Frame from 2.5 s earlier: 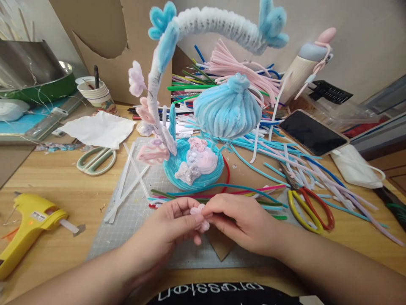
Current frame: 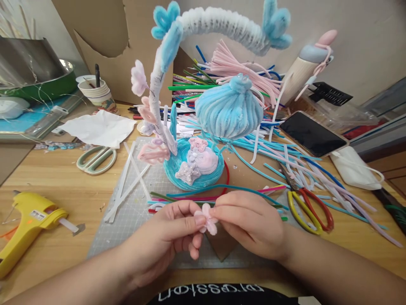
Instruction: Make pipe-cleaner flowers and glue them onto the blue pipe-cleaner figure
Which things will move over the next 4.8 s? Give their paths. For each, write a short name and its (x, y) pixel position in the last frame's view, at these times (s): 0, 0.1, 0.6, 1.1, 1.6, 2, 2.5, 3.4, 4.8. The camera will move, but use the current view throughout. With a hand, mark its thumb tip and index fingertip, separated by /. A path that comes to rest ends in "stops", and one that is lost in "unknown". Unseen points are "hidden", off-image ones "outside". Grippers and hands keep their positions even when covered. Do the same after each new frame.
left hand: (210, 216)/(207, 226) (208, 213)/(204, 220) (214, 227)/(204, 228) (215, 228)/(200, 226) (210, 213)/(203, 221) (213, 219)/(205, 221) stops
right hand: (222, 219)/(208, 216) (219, 219)/(207, 214) (215, 230)/(202, 228) (212, 230)/(208, 229) (207, 212)/(211, 218) (204, 222)/(212, 226) (204, 229)/(211, 229) (207, 211)/(212, 218) (202, 213)/(210, 219)

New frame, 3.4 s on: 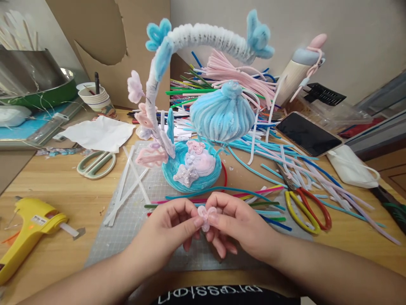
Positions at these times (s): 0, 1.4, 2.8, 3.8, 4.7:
small pink pipe-cleaner flower: (206, 217) (204, 213) (207, 221) (207, 215) (209, 208)
left hand: (210, 217)/(202, 227) (209, 218)/(199, 222) (200, 219)/(202, 222) (205, 218)/(199, 222) (213, 211)/(203, 213)
right hand: (203, 213)/(208, 219) (198, 214)/(207, 221) (202, 220)/(209, 230) (202, 219)/(211, 226) (205, 210)/(211, 220)

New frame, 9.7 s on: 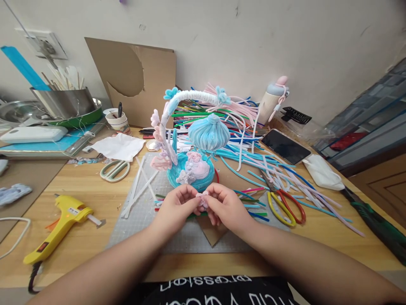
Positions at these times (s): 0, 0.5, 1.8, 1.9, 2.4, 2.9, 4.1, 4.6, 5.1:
small pink pipe-cleaner flower: (203, 201) (204, 200) (204, 199) (204, 200) (203, 202) (200, 196) (200, 194) (201, 200) (221, 182)
left hand: (206, 197)/(200, 199) (207, 197)/(201, 196) (205, 199)/(201, 200) (205, 200)/(200, 202) (201, 204)/(199, 212) (203, 194)/(194, 197) (203, 194)/(195, 197) (202, 192)/(195, 199) (205, 221)/(208, 228)
right hand: (201, 196)/(205, 201) (201, 194)/(204, 201) (201, 198)/(206, 207) (202, 200)/(206, 209) (205, 206)/(213, 214) (204, 190)/(203, 201) (201, 198)/(201, 201) (203, 194)/(204, 201) (222, 181)/(224, 185)

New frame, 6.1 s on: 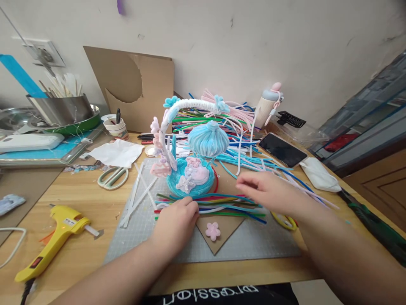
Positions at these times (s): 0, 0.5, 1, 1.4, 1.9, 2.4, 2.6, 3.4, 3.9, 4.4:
white pipe cleaner: hidden hidden hidden hidden hidden hidden hidden (260, 123) (253, 178) (239, 284)
left hand: (194, 211)/(195, 218) (193, 203)/(196, 206) (189, 190)/(187, 203) (182, 197)/(178, 209) (187, 198)/(183, 198) (195, 204)/(199, 207) (196, 205)/(200, 207) (198, 209)/(201, 214) (198, 210)/(203, 209) (217, 269)/(217, 259)
right hand: (237, 188)/(239, 195) (220, 194)/(220, 200) (226, 185)/(227, 192) (242, 177)/(241, 181) (252, 168)/(247, 170) (241, 143)/(236, 143) (233, 144)/(231, 144) (255, 124)/(253, 126) unknown

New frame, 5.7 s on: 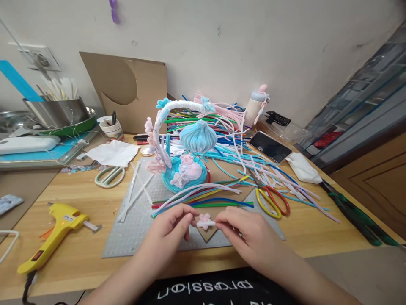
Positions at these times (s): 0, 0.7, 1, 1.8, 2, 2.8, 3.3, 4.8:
white pipe cleaner: (213, 224) (209, 224) (210, 225) (258, 219) (209, 222) (210, 229) (211, 229) outside
left hand: (195, 216)/(202, 222) (197, 224)/(198, 231) (197, 225)/(198, 232) (200, 221)/(202, 227) (203, 227)/(207, 234) (206, 229)/(209, 236) (207, 230)/(212, 239) unknown
right hand: (220, 225)/(215, 231) (215, 226)/(209, 230) (215, 226)/(208, 230) (211, 238)/(207, 243) (214, 222)/(208, 226) (217, 236)/(213, 243) (219, 235)/(214, 243) unknown

